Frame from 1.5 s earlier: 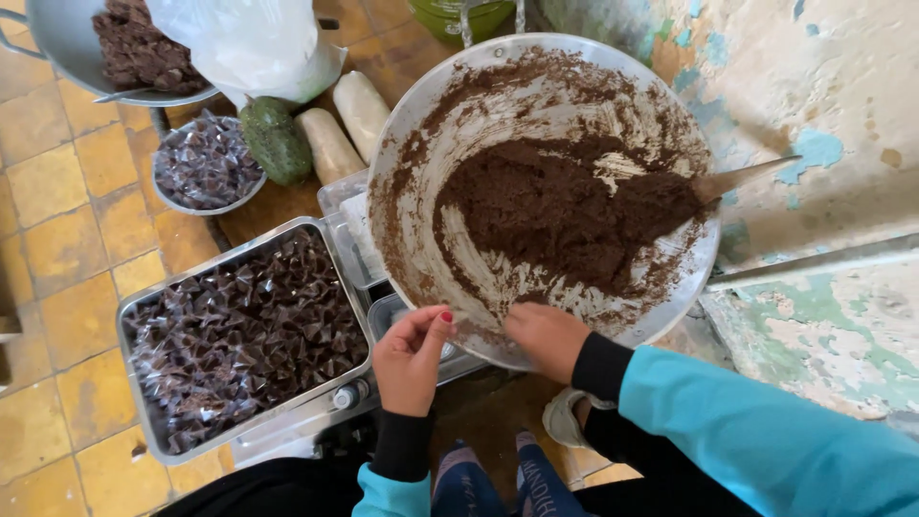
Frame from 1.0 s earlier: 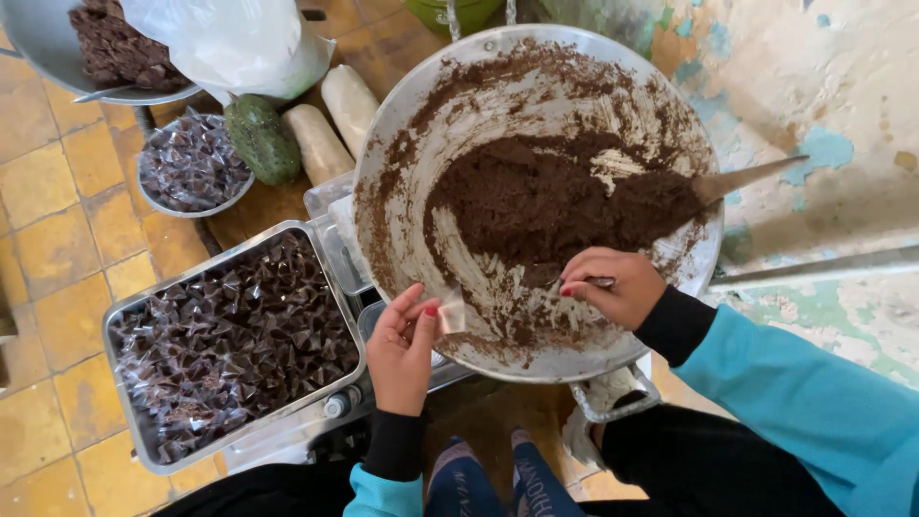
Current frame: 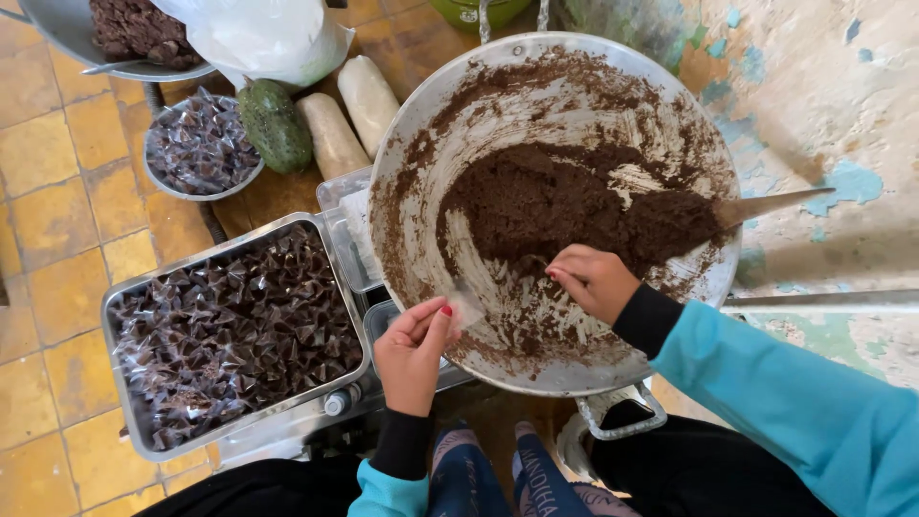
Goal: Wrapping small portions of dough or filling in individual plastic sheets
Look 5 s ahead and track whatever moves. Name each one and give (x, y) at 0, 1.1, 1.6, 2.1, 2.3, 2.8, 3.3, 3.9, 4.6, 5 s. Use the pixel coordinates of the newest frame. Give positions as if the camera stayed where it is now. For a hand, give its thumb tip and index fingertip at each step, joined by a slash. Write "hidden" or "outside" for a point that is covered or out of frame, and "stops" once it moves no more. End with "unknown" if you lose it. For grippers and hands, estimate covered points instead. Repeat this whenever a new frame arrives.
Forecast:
small metal spoon: (537, 264) (489, 305) (471, 328) (479, 322) (477, 320) (533, 257) (491, 313) (486, 313) (481, 330) (489, 330)
clear plastic wrapper: (459, 313) (436, 309) (430, 309) (433, 308) (434, 304) (436, 307) (438, 310) (437, 314) stops
small portion of brown dough: (528, 266) (439, 292) (427, 305) (429, 303) (429, 302) (440, 305) (439, 309) (439, 312) (440, 317) (441, 319)
left hand: (446, 314)/(440, 299) (426, 310)/(417, 283) (417, 317)/(413, 289) (416, 321)/(420, 291) (418, 314)/(418, 287) (423, 320)/(422, 287) (421, 321)/(428, 295) (422, 321)/(430, 295) (420, 322)/(423, 291) (421, 325)/(421, 292)
right hand: (554, 269)/(549, 276) (546, 338)/(529, 337) (517, 389)/(509, 368) (525, 388)/(512, 370) (525, 384)/(508, 365) (590, 275)/(564, 259) (552, 376)/(524, 353) (551, 369)/(522, 353) (547, 380)/(515, 369) (536, 371)/(509, 370)

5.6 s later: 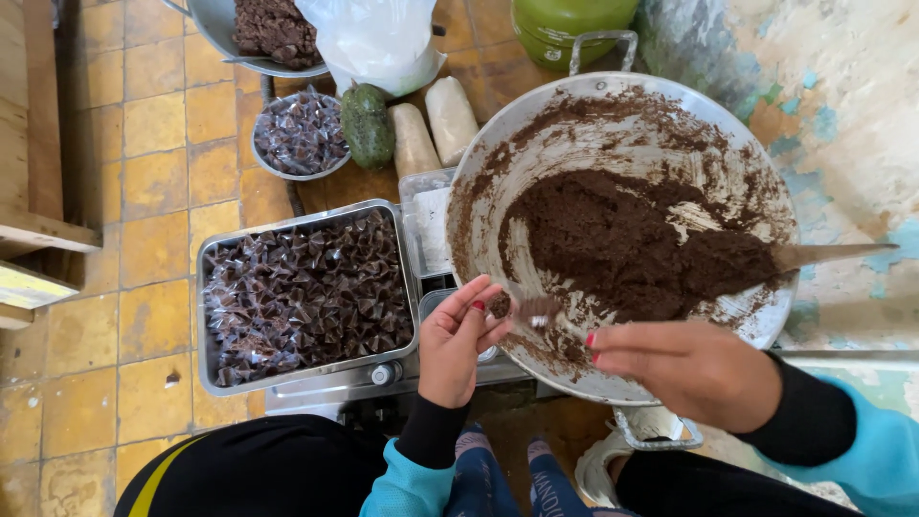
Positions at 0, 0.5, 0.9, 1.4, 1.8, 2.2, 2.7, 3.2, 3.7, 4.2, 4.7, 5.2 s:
small metal spoon: (566, 325) (542, 329) (560, 309) (564, 311) (567, 315) (589, 291) (564, 333) (549, 344) (553, 352) (555, 353) (556, 361) (555, 361)
clear plastic wrapper: (497, 306) (501, 311) (507, 313) (507, 313) (505, 315) (502, 313) (510, 321) (515, 328) (511, 323) (511, 321) (514, 330) (513, 330)
small portion of brown dough: (498, 304) (506, 309) (512, 312) (510, 313) (508, 315) (505, 312) (511, 321) (517, 328) stops
left hand: (481, 306)/(486, 280) (487, 305)/(491, 280) (490, 306)/(495, 281) (490, 306)/(496, 281) (489, 306)/(492, 279) (482, 306)/(487, 280) (481, 315)/(492, 285) (488, 326)/(495, 285) (493, 336)/(490, 285) (491, 342)/(474, 284) (508, 339)/(478, 287) (513, 341)/(476, 285)
right hand: (637, 377)/(600, 365) (613, 388)/(572, 365) (611, 348)/(588, 336) (619, 352)/(589, 337) (624, 365)/(596, 347) (647, 337)/(628, 318) (568, 369)/(567, 362) (568, 355)/(560, 336) (534, 326)/(534, 323) (536, 311)/(527, 311) (531, 322)/(519, 319) (523, 346)/(517, 319)

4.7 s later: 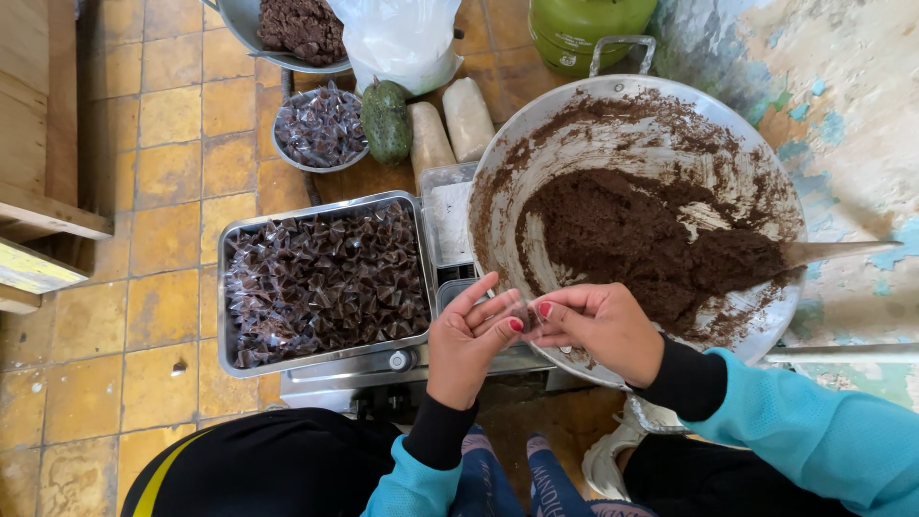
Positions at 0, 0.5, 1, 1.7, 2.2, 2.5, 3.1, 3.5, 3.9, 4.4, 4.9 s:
small metal spoon: (567, 346) (566, 346) (566, 346) (565, 343) (565, 343) (567, 334) (560, 346) (567, 332) (562, 340) (576, 321) (575, 317)
clear plastic wrapper: (527, 316) (526, 316) (526, 315) (527, 309) (526, 310) (532, 306) (520, 317) (509, 324) (505, 326) (510, 316) (516, 307)
small portion of brown dough: (527, 316) (526, 315) hidden hidden hidden (534, 306) (520, 318) (517, 318) (512, 317) (507, 316) hidden
left hand: (521, 324)/(492, 276) (527, 325)/(490, 273) (528, 322)/(486, 269) (525, 317)/(485, 267) (526, 317)/(486, 267) (521, 322)/(485, 267) (501, 321)/(493, 278) (506, 331)/(500, 283) (501, 323)/(495, 282) (521, 329)/(504, 310) (520, 326)/(513, 297)
right hand: (543, 309)/(531, 306) (536, 330)/(530, 305) (536, 313)/(529, 302) (538, 307)/(532, 299) (537, 306)/(535, 301) (546, 293)/(540, 289) (533, 307)/(520, 310) (519, 320)/(505, 315) (509, 328)/(501, 324) (521, 310)/(516, 305) (524, 307)/(519, 306)

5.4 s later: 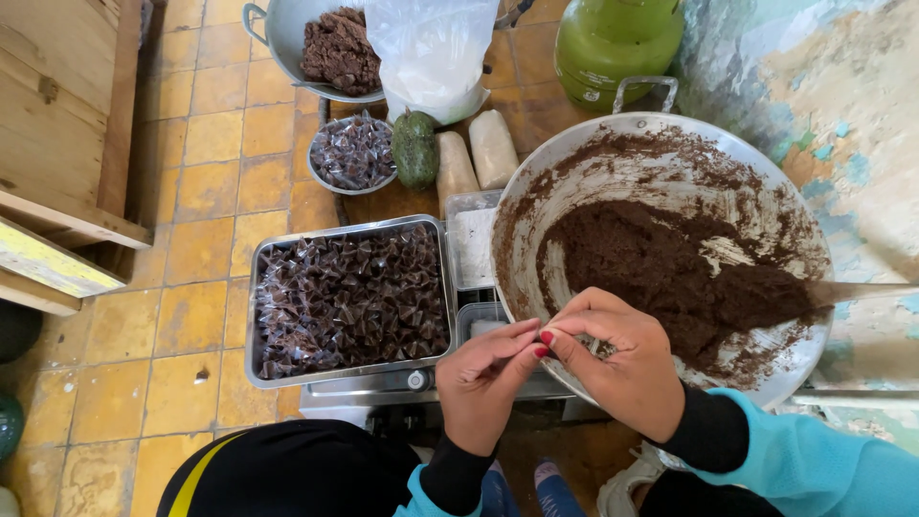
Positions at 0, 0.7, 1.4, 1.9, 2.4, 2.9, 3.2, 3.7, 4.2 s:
small metal spoon: (597, 346) (583, 359) (580, 376) (580, 377) (600, 357) (598, 360) (599, 358) (599, 363) hidden
small portion of brown dough: hidden (530, 343) (536, 347) (539, 348) (538, 353) (535, 350) (537, 350) (541, 354) (544, 355)
left hand: (542, 350)/(540, 337) (510, 330)/(526, 320) (523, 345)/(524, 334) (529, 351)/(528, 341) (531, 353)/(527, 339) (530, 355)/(525, 332) (533, 356)/(534, 336) (533, 355)/(537, 337) (534, 356)/(538, 343)
right hand: (547, 337)/(540, 335) (555, 377)/(549, 339) (549, 354)/(542, 336) (553, 357)/(541, 333) (553, 361)/(543, 337) (546, 359)/(542, 340) (549, 357)/(541, 340) (553, 360)/(544, 345) (559, 361)/(548, 345)

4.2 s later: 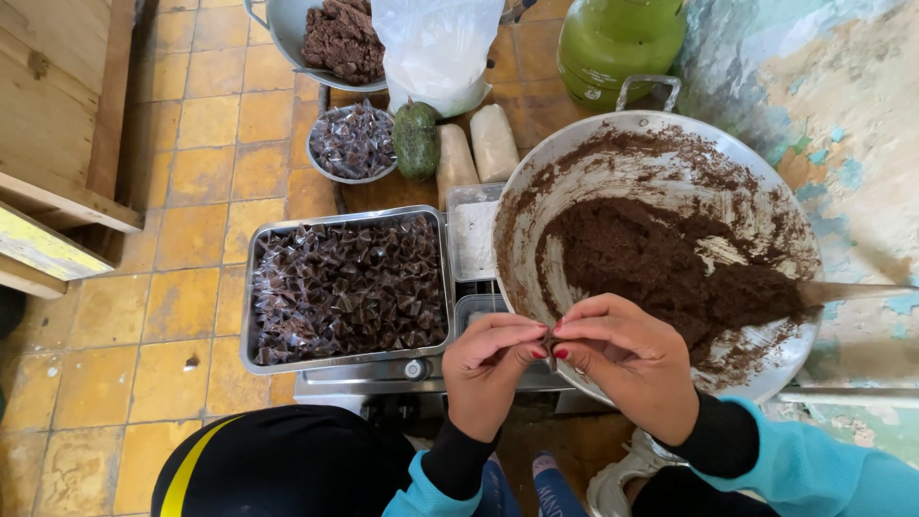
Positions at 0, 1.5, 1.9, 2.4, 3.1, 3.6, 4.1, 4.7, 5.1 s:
small metal spoon: hidden (603, 358) (589, 340) (551, 338) (577, 343) (594, 346) stops
clear plastic wrapper: (549, 345) (544, 336) (523, 329) (465, 334) (395, 324) (380, 316) hidden hidden hidden
small portion of brown dough: (549, 343) (544, 336) (523, 329) (465, 331) (395, 324) (380, 316) hidden hidden hidden
left hand: (539, 345)/(543, 332) (527, 333)/(535, 324) (510, 324)/(514, 313) (452, 334)/(461, 316) (378, 333)/(377, 315) (365, 322)/(358, 302) (275, 336)/(283, 322) (463, 329)/(440, 307) (517, 347)/(502, 325)
right hand: (563, 349)/(554, 333) (567, 359)/(557, 328) (538, 348)/(542, 325) (480, 338)/(468, 319) (419, 329)/(410, 317) (444, 296)/(440, 288) (429, 317)/(435, 299) (448, 312)/(452, 300) (570, 337)/(576, 324)

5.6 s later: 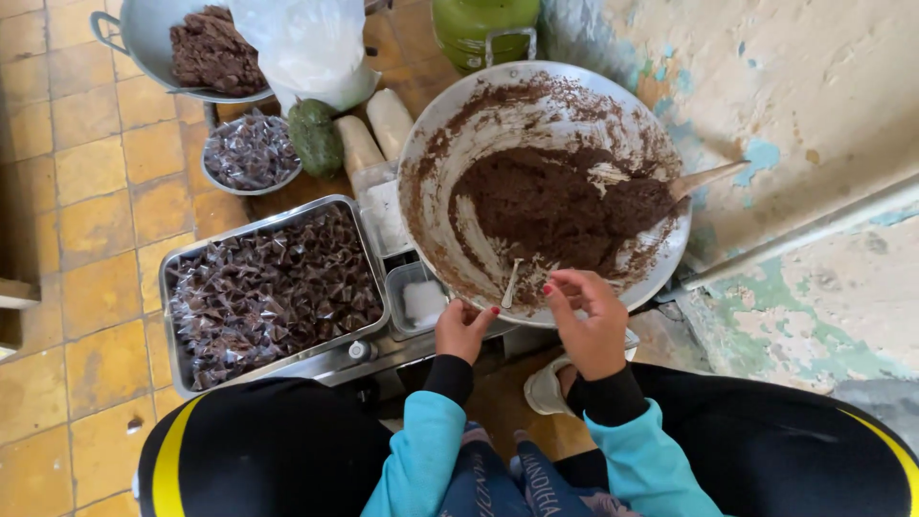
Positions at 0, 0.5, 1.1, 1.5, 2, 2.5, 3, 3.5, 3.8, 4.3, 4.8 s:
clear plastic wrapper: hidden hidden (429, 305) (424, 299) (421, 299) (417, 294) (411, 292) (427, 283) (421, 277) (437, 266) (432, 278)
left hand: (493, 311)/(477, 314) (443, 386)/(442, 385) (412, 329)/(409, 314) (418, 314)/(407, 290) (404, 293)/(402, 293) (385, 291)/(390, 287) (371, 289)/(375, 283) (416, 291)/(413, 287) (422, 289)/(416, 286) (425, 298)/(423, 297) (408, 311)/(398, 295)
right hand: (548, 289)/(557, 275) (439, 345)/(442, 355) (438, 314)/(435, 294) (436, 298)/(433, 285) (429, 286)/(435, 289) (430, 284)/(425, 271) (427, 277)/(423, 294) (446, 264)/(451, 300) (432, 266)/(439, 296) (450, 248)/(444, 250) (424, 255)/(418, 259)

